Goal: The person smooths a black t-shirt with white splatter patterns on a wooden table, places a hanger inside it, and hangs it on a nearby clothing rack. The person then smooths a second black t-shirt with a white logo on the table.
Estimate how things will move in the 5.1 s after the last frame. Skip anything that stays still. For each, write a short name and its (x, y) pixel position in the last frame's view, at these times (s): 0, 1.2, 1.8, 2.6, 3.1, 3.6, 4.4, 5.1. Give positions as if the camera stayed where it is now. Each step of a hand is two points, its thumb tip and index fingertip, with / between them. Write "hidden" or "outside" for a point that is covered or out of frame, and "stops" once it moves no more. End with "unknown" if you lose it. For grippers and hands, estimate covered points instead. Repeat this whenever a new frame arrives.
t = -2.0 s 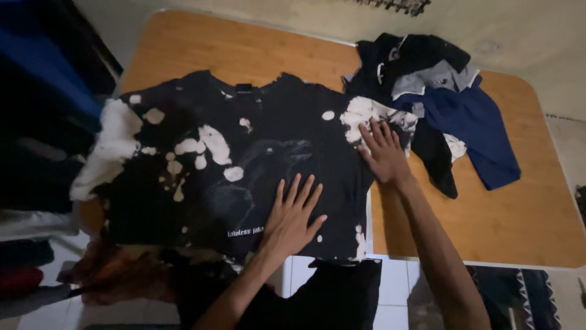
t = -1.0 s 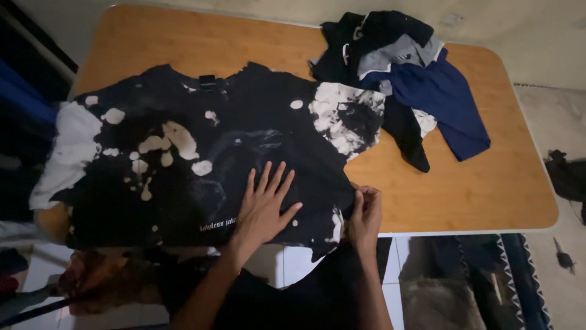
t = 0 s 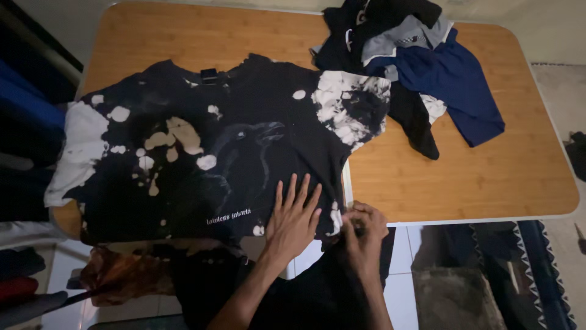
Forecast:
black t-shirt with white splatter: (220, 151) (218, 148) (217, 150) (218, 146) (214, 141) (213, 141) (221, 145) (223, 147)
left hand: (320, 210)/(318, 183) (332, 228)/(316, 181) (327, 233)/(316, 181) (250, 201)/(224, 174) (190, 198)/(156, 171) (209, 140)/(186, 118) (194, 136)/(181, 110) (222, 191)/(205, 166)
right hand: (345, 221)/(349, 216) (371, 223)/(374, 222) (362, 235)/(362, 235) (331, 196)/(336, 182) (291, 136)/(293, 107) (266, 134)/(262, 107) (274, 107)/(269, 80) (274, 104)/(272, 78)

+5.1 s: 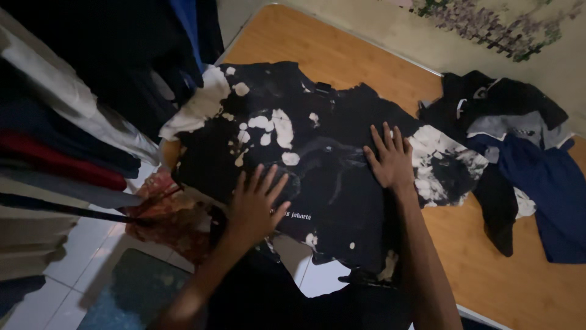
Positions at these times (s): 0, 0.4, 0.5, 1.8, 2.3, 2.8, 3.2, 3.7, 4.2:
left hand: (287, 204)/(283, 174) (305, 206)/(292, 176) (345, 216)/(340, 187) (216, 173)/(198, 150) (241, 134)/(232, 119) (242, 129)/(229, 105) (244, 127)/(231, 104) (243, 128)/(230, 105) (296, 148)/(287, 131)
right hand: (366, 149)/(374, 125) (365, 149)/(372, 126) (368, 146)/(372, 125) (371, 142)/(373, 122) (371, 142)/(373, 122) (371, 140)/(374, 119) (337, 150)/(347, 124) (349, 154)/(356, 131) (353, 155)/(361, 133)

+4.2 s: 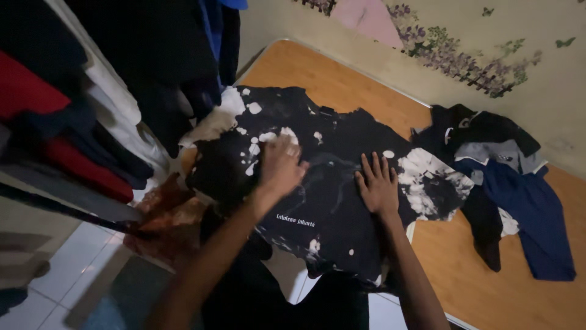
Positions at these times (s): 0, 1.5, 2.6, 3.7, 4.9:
left hand: (303, 166)/(295, 149) (257, 150)/(247, 128) (256, 149)/(245, 126) (262, 153)/(253, 130) (246, 154)/(244, 130)
right hand: (357, 176)/(364, 156) (318, 150)/(324, 129) (361, 195)/(369, 173) (329, 183)/(343, 155) (355, 191)/(358, 169)

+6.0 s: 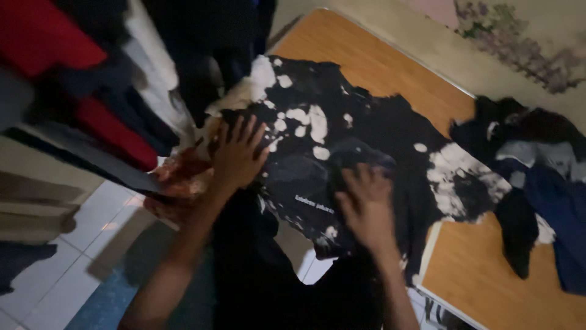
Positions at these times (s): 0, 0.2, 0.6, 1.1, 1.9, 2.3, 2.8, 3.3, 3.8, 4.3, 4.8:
black t-shirt with white splatter: (331, 165) (333, 164) (328, 164) (323, 164) (323, 166) (332, 161) (335, 153) stops
left hand: (267, 149)/(262, 123) (269, 150)/(265, 123) (267, 152)/(263, 124) (293, 148)/(289, 126) (339, 99)/(333, 73) (345, 93)/(339, 66) (334, 117)/(328, 89) (359, 124)/(357, 113) (350, 101)/(331, 75) outside outside
right hand: (343, 197)/(349, 173) (309, 208)/(315, 181) (361, 234)/(373, 208) (367, 236)/(391, 210) (374, 119)/(391, 101) (381, 113)/(399, 92) (380, 142)/(391, 117) (419, 186)/(419, 161) (441, 152)/(410, 145) (405, 39)/(381, 37) unknown

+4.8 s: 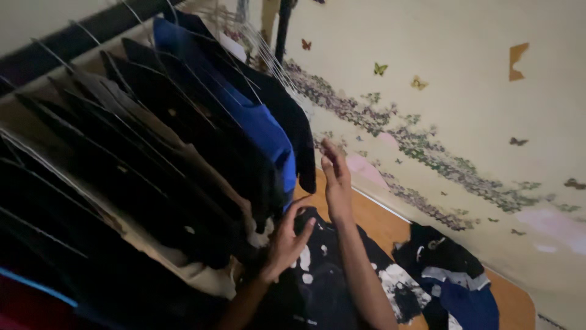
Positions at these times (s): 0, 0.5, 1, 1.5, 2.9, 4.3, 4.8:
thin wire hanger: hidden hidden (258, 72) (251, 75) (302, 232) (370, 322) (371, 309)
left hand: (314, 220)/(308, 201) (309, 190)/(291, 170) (287, 190)/(268, 173) (272, 194)/(253, 176) (285, 202)/(303, 197) (329, 322)/(325, 322) (308, 289)/(303, 270)
right hand: (325, 159)/(325, 144) (291, 141)/(287, 134) (281, 112)/(282, 102) (261, 124)/(262, 111) (331, 306)/(329, 307) outside (373, 324)/(379, 316)

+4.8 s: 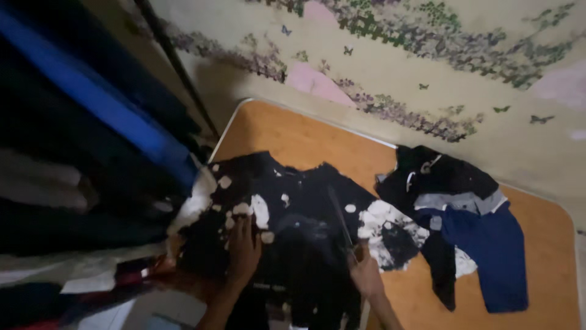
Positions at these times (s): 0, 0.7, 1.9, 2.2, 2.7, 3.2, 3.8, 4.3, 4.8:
black t-shirt with white splatter: (282, 231) (282, 231) (282, 231) (282, 231) (282, 231) (282, 231) (291, 224) (292, 215) (299, 217)
thin wire hanger: (346, 234) (332, 260) (331, 253) (332, 247) (334, 242) (337, 234) (327, 157) (302, 130) (307, 145)
left hand: (260, 232)/(248, 212) (274, 240)/(257, 220) (274, 240)/(257, 221) (272, 239)/(256, 219) (272, 235)/(255, 213) (261, 193)/(259, 183) (263, 147)/(262, 141) (261, 145)/(261, 140) (259, 141)/(258, 138)
right hand: (351, 251)/(358, 239) (331, 269)/(346, 263) (331, 268)/(339, 255) (329, 263)/(339, 252) (329, 259)/(338, 246) (337, 260)/(340, 239) (317, 170)/(313, 161) (280, 130)/(278, 119) (313, 162)/(304, 160)

